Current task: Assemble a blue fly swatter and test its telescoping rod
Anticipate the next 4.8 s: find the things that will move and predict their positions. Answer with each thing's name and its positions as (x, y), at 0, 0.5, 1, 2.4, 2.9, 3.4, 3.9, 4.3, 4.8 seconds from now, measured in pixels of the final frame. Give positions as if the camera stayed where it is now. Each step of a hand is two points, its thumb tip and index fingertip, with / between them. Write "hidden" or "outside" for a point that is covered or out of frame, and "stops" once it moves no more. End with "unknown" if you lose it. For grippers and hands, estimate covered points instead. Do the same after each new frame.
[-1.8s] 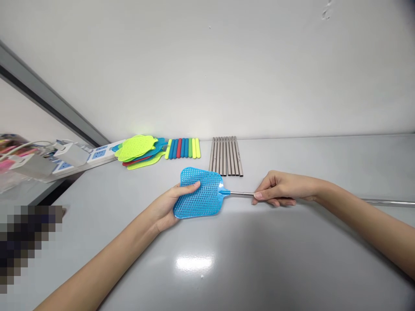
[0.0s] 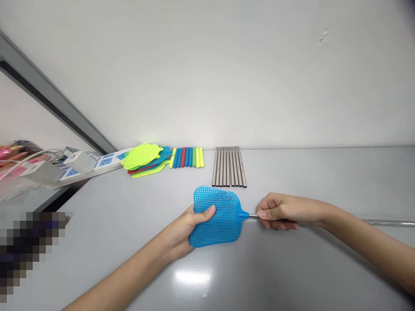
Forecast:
blue fly swatter with telescoping metal rod: (254, 216) (252, 216) (250, 214) (249, 214) (248, 214) (244, 220) (236, 207) (238, 205) (239, 212)
left hand: (218, 208)/(226, 203) (217, 207)/(224, 200) (209, 198)/(197, 177) (196, 201)/(215, 194) (230, 228)/(241, 209) (227, 223)/(227, 220) (212, 206)/(210, 205) (211, 208)/(211, 214) (215, 215)/(209, 224)
right hand: (258, 218)/(271, 230) (257, 217)/(264, 231) (255, 215)/(259, 229) (253, 213)/(257, 228) (253, 216)/(255, 230) (256, 226)/(262, 235) (267, 209)/(277, 217) (272, 203)/(279, 215) (267, 212)/(274, 225)

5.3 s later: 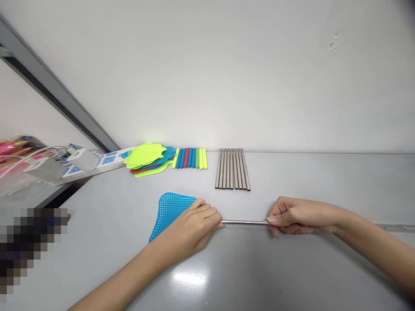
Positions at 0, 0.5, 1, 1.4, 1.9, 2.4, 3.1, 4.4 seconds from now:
blue fly swatter with telescoping metal rod: (244, 222) (244, 227) (245, 231) (246, 233) (247, 235) (242, 231) (243, 210) (244, 223)
left hand: (220, 224)/(216, 233) (222, 229)/(217, 238) (225, 233)/(218, 242) (228, 234)/(220, 245) (231, 234)/(223, 247) (231, 230)/(220, 243) (215, 212)/(208, 220) (217, 223)/(212, 232)
right hand: (270, 224)/(279, 240) (266, 229)/(273, 248) (264, 233)/(268, 251) (263, 234)/(265, 251) (261, 236)/(265, 254) (257, 229)/(259, 249) (278, 214)/(286, 222) (271, 227)/(284, 243)

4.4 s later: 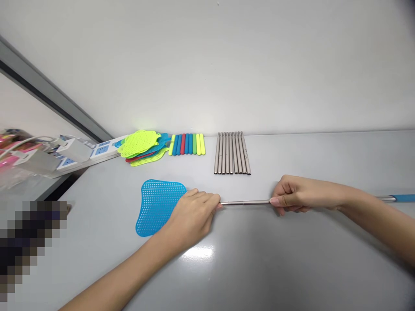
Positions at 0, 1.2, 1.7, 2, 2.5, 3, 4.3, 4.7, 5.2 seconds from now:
blue fly swatter with telescoping metal rod: (245, 203) (244, 209) (245, 211) (244, 212) (244, 212) (245, 212) (244, 209) (243, 207) (244, 201)
left hand: (218, 205)/(213, 213) (219, 212)/(219, 220) (221, 215)/(222, 221) (222, 215)/(223, 222) (221, 215)/(223, 223) (225, 216)/(224, 224) (231, 208)/(222, 221) (226, 208)/(213, 214) (219, 205)/(205, 211)
right hand: (273, 206)/(285, 219) (264, 212)/(279, 226) (260, 214)/(277, 228) (260, 215)/(276, 228) (258, 215)/(274, 228) (257, 214)/(273, 229) (257, 208)/(268, 228) (261, 204)/(266, 224) (268, 202)/(271, 214)

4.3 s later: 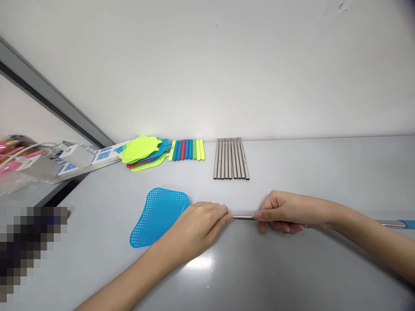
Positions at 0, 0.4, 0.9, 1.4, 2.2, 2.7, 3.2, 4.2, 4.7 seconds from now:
blue fly swatter with telescoping metal rod: (244, 217) (244, 215) (244, 209) (248, 199) (245, 198) (245, 202) (247, 207) (248, 211) (248, 215)
left hand: (232, 216)/(223, 228) (227, 216)/(214, 222) (220, 213)/(206, 219) (217, 204)/(205, 212) (216, 203)/(204, 212) (217, 208)/(204, 216) (221, 213)/(209, 220) (224, 216)/(211, 224) (226, 219)/(212, 226)
right hand: (257, 216)/(268, 237) (261, 213)/(266, 233) (267, 211)/(270, 223) (281, 198)/(291, 203) (277, 198)/(286, 203) (273, 200)/(290, 210) (274, 205)/(290, 216) (273, 209)/(291, 217) (271, 211)/(290, 221)

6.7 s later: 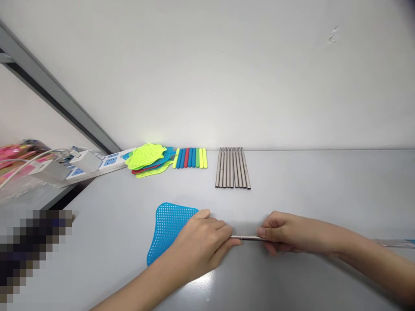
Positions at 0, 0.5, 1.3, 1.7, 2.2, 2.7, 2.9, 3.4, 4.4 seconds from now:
blue fly swatter with telescoping metal rod: (250, 238) (246, 239) (247, 252) (243, 250) (243, 237) (246, 242) (248, 247) (249, 255) (247, 229)
left hand: (237, 240)/(222, 247) (240, 241)/(224, 252) (248, 256)/(233, 263) (246, 254)/(228, 260) (229, 239)/(225, 243) (233, 248)/(224, 258) (235, 251)/(225, 262) (238, 258)/(227, 269) (228, 233)/(221, 244)
right hand: (257, 233)/(275, 257) (252, 239)/(267, 254) (252, 246)/(271, 273) (245, 243)/(266, 276) (258, 247)/(267, 253) (257, 241)/(272, 258) (258, 245)/(276, 263) (257, 253)/(280, 269) (266, 237)/(280, 242)

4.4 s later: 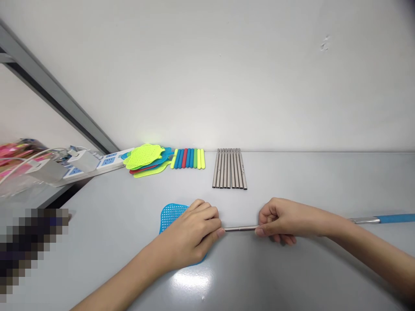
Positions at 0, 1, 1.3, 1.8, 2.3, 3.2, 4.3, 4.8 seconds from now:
blue fly swatter with telescoping metal rod: (241, 228) (241, 237) (242, 243) (242, 233) (242, 224) (241, 212) (247, 210) (249, 215)
left hand: (223, 232)/(216, 242) (221, 237)/(213, 250) (223, 241)/(215, 255) (225, 237)/(220, 245) (219, 231)/(214, 240) (209, 210)/(214, 194) (213, 236)/(218, 192) (214, 239)/(220, 193)
right hand: (259, 235)/(272, 240) (256, 237)/(277, 250) (257, 243)/(282, 256) (261, 238)/(275, 250) (266, 226)/(276, 236) (265, 216)/(274, 229) (269, 211)/(284, 224) (270, 217)/(288, 226)

